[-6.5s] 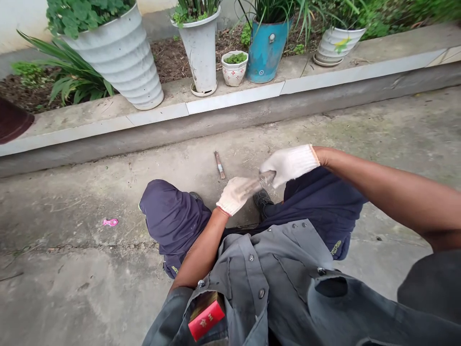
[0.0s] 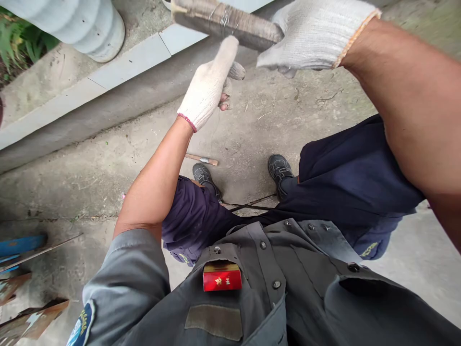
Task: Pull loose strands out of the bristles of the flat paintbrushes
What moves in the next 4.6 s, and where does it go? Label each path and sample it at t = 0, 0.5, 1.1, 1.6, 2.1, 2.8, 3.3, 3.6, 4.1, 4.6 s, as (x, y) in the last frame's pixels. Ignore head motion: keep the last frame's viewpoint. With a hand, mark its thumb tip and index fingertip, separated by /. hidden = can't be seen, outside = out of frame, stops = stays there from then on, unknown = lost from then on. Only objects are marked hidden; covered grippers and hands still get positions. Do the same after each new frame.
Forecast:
flat wooden brush wrapped with thin strand: (249, 29) (281, 68) (272, 26) (273, 88) (245, 42) (280, 75) (271, 30) (280, 47) (256, 94) (274, 34)
left hand: (236, 46)/(246, 74) (241, 95)/(246, 96) (239, 77)/(242, 89) (234, 98)/(230, 108) (250, 73)/(248, 100) (242, 93)/(237, 105) (245, 88)/(243, 102) (245, 97)/(244, 108) (233, 97)/(237, 101) (249, 97)/(247, 108)
right hand: (266, 72)/(280, 69) (298, 71)/(293, 69) (264, 65)/(276, 65) (290, 89)/(286, 90) (259, 80)/(275, 72) (306, 71)/(293, 77) (265, 65)/(283, 60) (308, 59)/(300, 55) (271, 104)/(277, 92) (310, 49)/(307, 42)

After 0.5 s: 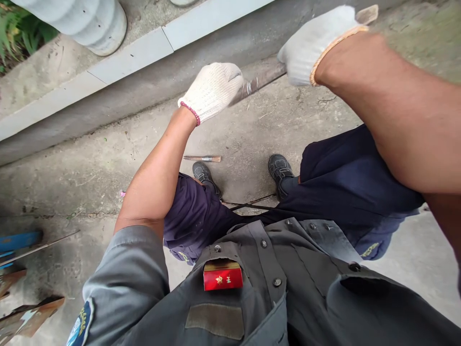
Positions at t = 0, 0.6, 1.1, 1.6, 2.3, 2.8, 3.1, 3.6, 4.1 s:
flat wooden brush wrapped with thin strand: (288, 65) (282, 21) (280, 85) (255, 36) (286, 72) (281, 24) (288, 43) (263, 90) (283, 29)
left hand: (248, 91)/(252, 92) (247, 72)/(249, 85) (240, 94)/(235, 105) (259, 68)/(255, 96) (248, 90)/(243, 102) (252, 83)/(249, 98) (252, 93)/(250, 105) (240, 92)/(242, 97) (257, 93)/(253, 104)
right hand: (306, 69)/(300, 67) (273, 61)/(284, 61) (296, 87)/(293, 88) (267, 76)/(283, 68) (314, 69)/(299, 75) (273, 61)/(291, 57) (316, 56)/(308, 52) (278, 101)/(284, 90) (319, 46)/(316, 39)

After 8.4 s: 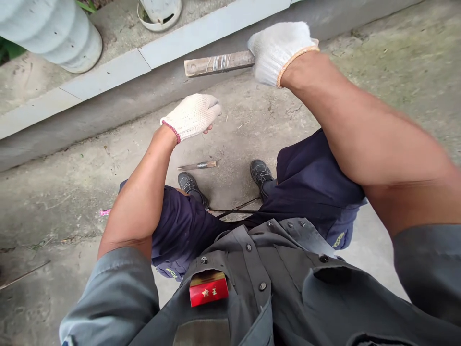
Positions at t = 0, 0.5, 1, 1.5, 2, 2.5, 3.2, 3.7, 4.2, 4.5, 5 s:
flat wooden brush wrapped with thin strand: (249, 59) (235, 106) (238, 109) (241, 112) (235, 28) (249, 98) (241, 31) (237, 115) (246, 45) (255, 92) (230, 85)
left hand: (221, 113)/(221, 122) (211, 108)/(209, 116) (217, 104)/(216, 115) (211, 112)/(210, 121) (219, 102)/(219, 114) (202, 99)/(201, 110) (216, 106)/(215, 118) (204, 101)/(203, 113) (218, 108)/(217, 117) (206, 102)/(204, 115) unknown
right hand: (268, 74)/(263, 65) (252, 116)/(254, 108) unknown

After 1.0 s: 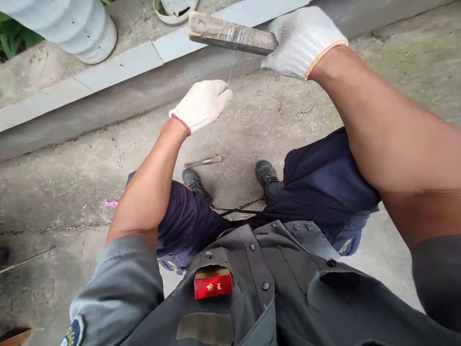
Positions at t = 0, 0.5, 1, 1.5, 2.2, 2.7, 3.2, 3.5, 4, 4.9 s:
flat wooden brush wrapped with thin strand: (252, 106) (254, 109) (256, 20) (264, 95) (262, 24) (251, 111) (265, 39) (270, 88) (246, 80) (246, 99)
left hand: (231, 99)/(229, 111) (224, 107)/(222, 117) (235, 96)/(233, 110) (217, 93)/(214, 105) (230, 101)/(229, 113) (218, 95)/(216, 107) (232, 103)/(231, 112) (220, 96)/(216, 110) unknown

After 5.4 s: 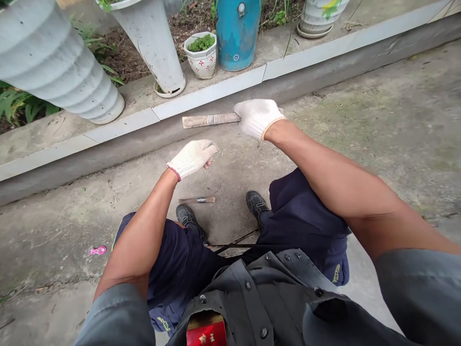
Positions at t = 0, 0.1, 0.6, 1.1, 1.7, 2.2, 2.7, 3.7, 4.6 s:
flat wooden brush wrapped with thin strand: (230, 118) (235, 123) (227, 159) (220, 114) (237, 143) (212, 105) (239, 138) (240, 131) (241, 125)
left hand: (217, 150)/(216, 158) (217, 151)/(217, 158) (213, 154)/(207, 164) (216, 149)/(216, 158) (208, 147)/(206, 158) (217, 144)/(218, 153) (212, 150)/(212, 158) (210, 151)/(210, 161) (214, 152)/(210, 163)
right hand: (239, 126)/(240, 123) (238, 133)/(241, 129) (246, 153)/(244, 152) (231, 129)/(233, 125) (234, 145)/(242, 144) (225, 128)/(231, 125) (242, 140)/(244, 141) (239, 137)/(244, 135) (243, 134)/(245, 132)

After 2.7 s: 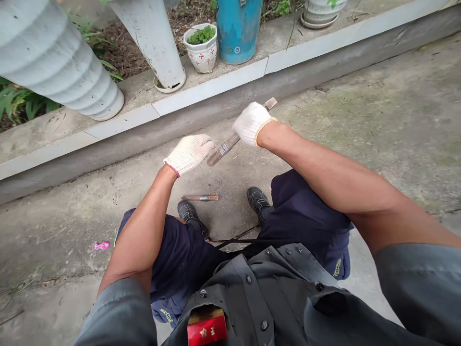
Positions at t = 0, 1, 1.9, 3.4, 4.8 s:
flat wooden brush wrapped with thin strand: (240, 134) (241, 126) (242, 119) hidden (223, 100)
right hand: (243, 135)/(245, 137) (240, 132)/(245, 130) (244, 129)/(246, 127) unknown

